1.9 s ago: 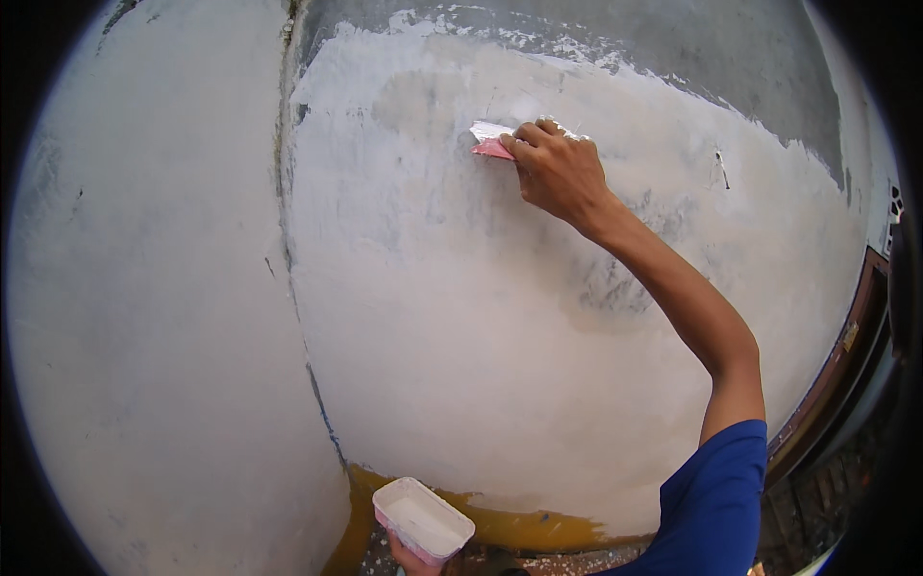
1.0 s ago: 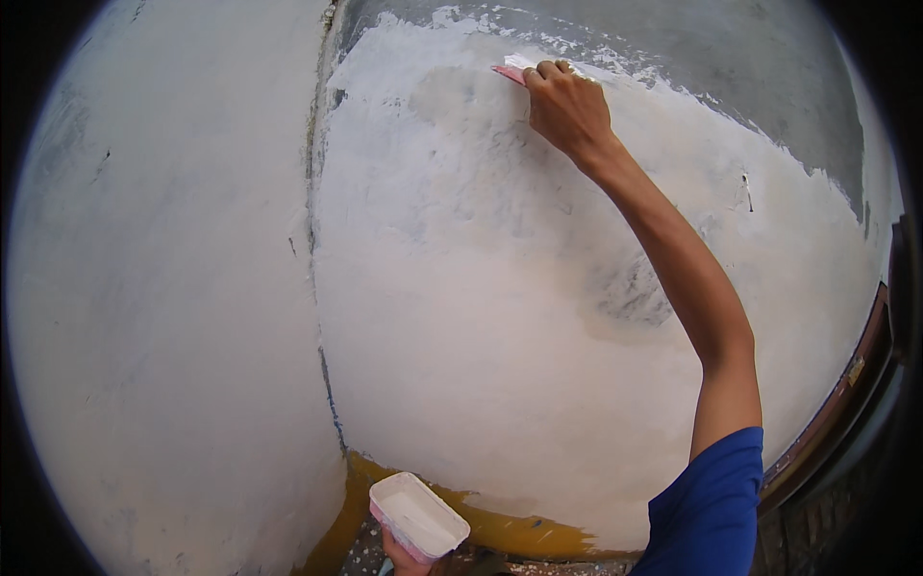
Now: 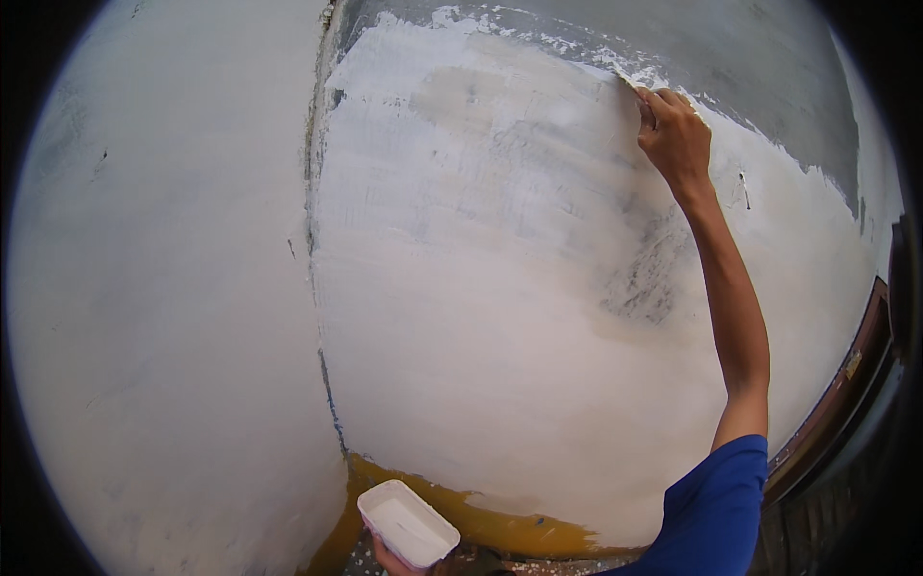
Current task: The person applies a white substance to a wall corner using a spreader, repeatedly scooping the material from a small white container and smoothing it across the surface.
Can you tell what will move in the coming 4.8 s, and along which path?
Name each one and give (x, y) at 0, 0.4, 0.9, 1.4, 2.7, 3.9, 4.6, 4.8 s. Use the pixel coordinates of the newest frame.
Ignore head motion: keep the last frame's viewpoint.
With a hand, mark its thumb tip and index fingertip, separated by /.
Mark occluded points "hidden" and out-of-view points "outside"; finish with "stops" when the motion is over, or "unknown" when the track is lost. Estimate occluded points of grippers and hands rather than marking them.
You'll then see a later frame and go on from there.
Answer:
pink plastic putty spreader: (652, 94) (486, 321) (411, 516) (422, 525) (520, 203) (589, 207) (532, 256) (521, 271)
small white rectangular container: (415, 522) (417, 519) (404, 528) (420, 529) hidden (400, 534) stops
right hand: (646, 111)/(641, 95) (492, 339)/(482, 325) (419, 522)/(419, 515) (429, 523)/(429, 525) (536, 234)/(529, 200) (586, 241)/(575, 214) (541, 288)/(530, 261) (544, 292)/(527, 264)

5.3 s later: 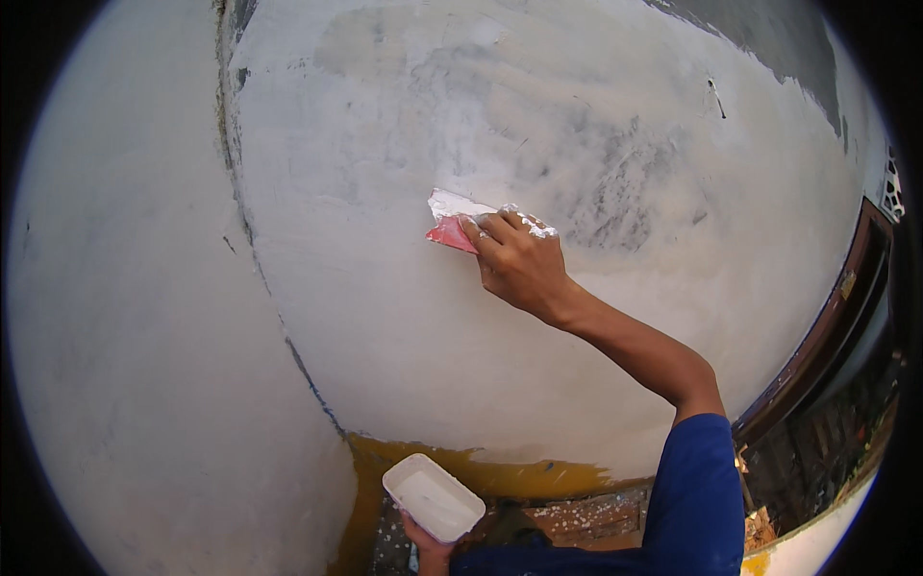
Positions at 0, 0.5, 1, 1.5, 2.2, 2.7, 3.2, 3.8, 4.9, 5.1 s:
pink plastic putty spreader: (473, 226) (527, 191) (500, 221) (497, 144) (454, 156) (496, 53) (440, 131) (454, 110) (483, 147) (491, 141)
right hand: (496, 237)/(477, 213) (551, 199)/(533, 176) (527, 234)/(506, 214) (522, 167)/(503, 145) (483, 159)/(466, 146) (514, 65)/(502, 52) (467, 133)/(459, 125) (485, 108)/(466, 99) (509, 169)/(486, 148) (503, 173)/(489, 154)

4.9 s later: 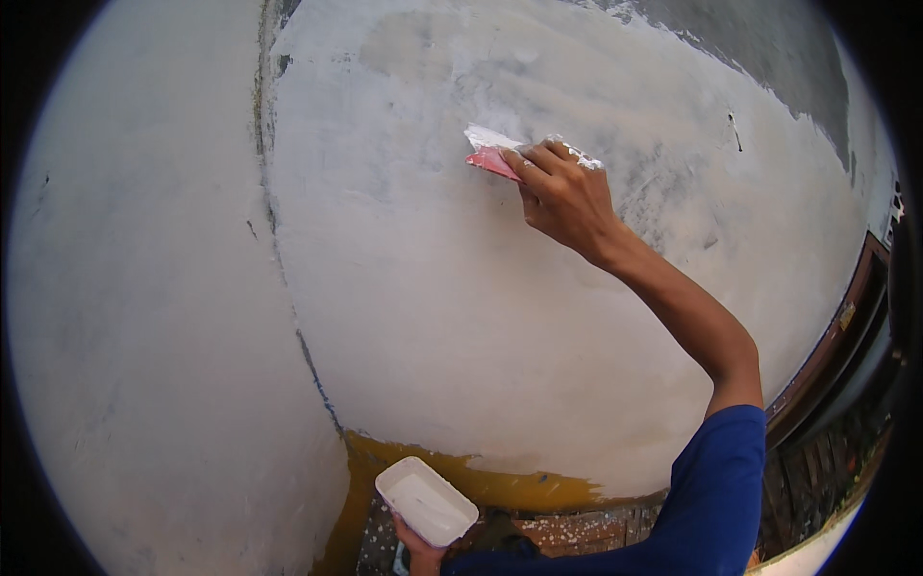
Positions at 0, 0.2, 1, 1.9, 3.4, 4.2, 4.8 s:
pink plastic putty spreader: (509, 157) (516, 151) (496, 229) (482, 114) hidden (497, 243) (521, 187)
right hand: (532, 181)/(512, 158) (525, 184)/(514, 163) (523, 230)/(499, 213) (494, 147)/(476, 129) (529, 17)/(521, 8) (520, 256)/(498, 239) (543, 202)/(522, 184)

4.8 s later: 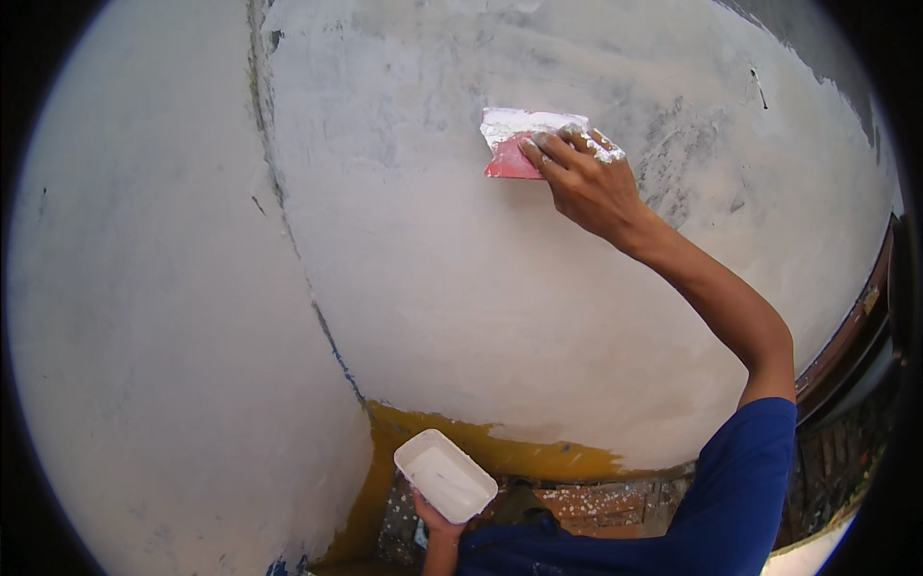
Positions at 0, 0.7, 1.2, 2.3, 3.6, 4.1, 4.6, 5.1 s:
pink plastic putty spreader: (529, 143) (562, 195) (552, 284) (610, 232) (680, 161) (665, 217) (663, 244) (643, 265)
small white rectangular container: (446, 475) (449, 473) (454, 471) hidden (469, 462) (472, 462) (478, 462) (480, 464)
right hand: (555, 158)/(529, 139) (586, 218)/(563, 195) (577, 295)/(556, 276) (634, 258)/(615, 234) (694, 197)/(687, 161) (682, 249)/(672, 219) (683, 270)/(669, 240) (657, 300)/(647, 270)

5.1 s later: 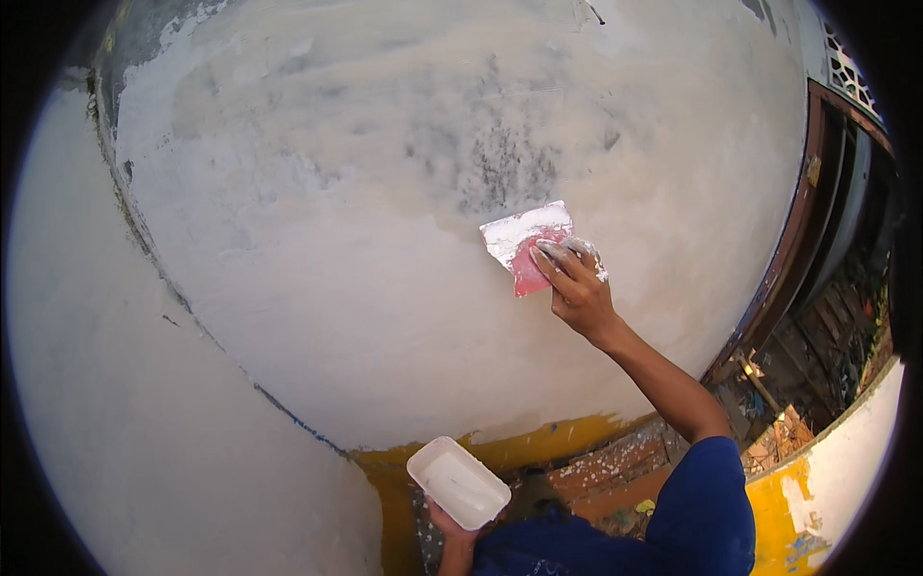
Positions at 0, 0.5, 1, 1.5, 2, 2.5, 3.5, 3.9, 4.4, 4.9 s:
pink plastic putty spreader: (531, 246) (564, 209) (582, 88) (615, 88) (518, 45) (525, 127) (527, 255) (534, 223) (540, 158) (554, 132)
right hand: (561, 274)/(535, 251) (595, 240)/(569, 214) (611, 119)/(587, 88) (644, 129)/(622, 92) (559, 77)/(521, 42) (558, 166)/(530, 134) (551, 286)/(526, 261) (562, 252)/(532, 225) (564, 199)/(540, 163) (585, 162)/(557, 130)

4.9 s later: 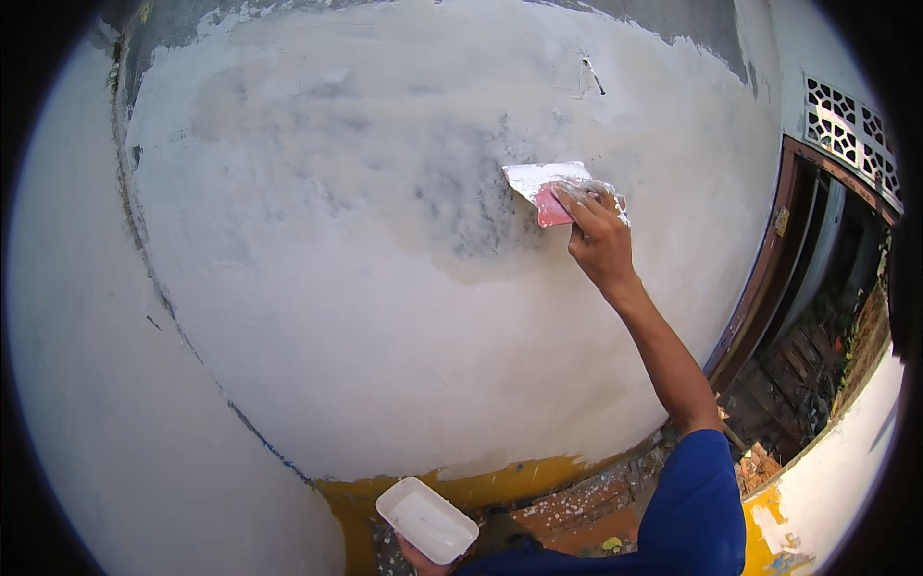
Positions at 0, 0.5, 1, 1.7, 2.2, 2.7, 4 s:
pink plastic putty spreader: (554, 190) (594, 167) (596, 208) (467, 95) (468, 364) (399, 501) (393, 492)
small white rectangular container: (427, 520) (425, 519) (419, 520) (411, 525) (408, 526) (392, 529) (401, 533)
left hand: (394, 530)/(414, 506) (395, 524)/(415, 504) (391, 528)/(410, 511) (380, 532)/(399, 509) (374, 537)/(393, 511) (355, 544)/(369, 516) (372, 550)/(379, 530)
right hand: (578, 219)/(557, 189) (616, 204)/(598, 170) (603, 250)/(594, 215) (507, 119)/(477, 98) (493, 383)/(468, 362) (410, 500)/(402, 489) (402, 480)/(386, 480)

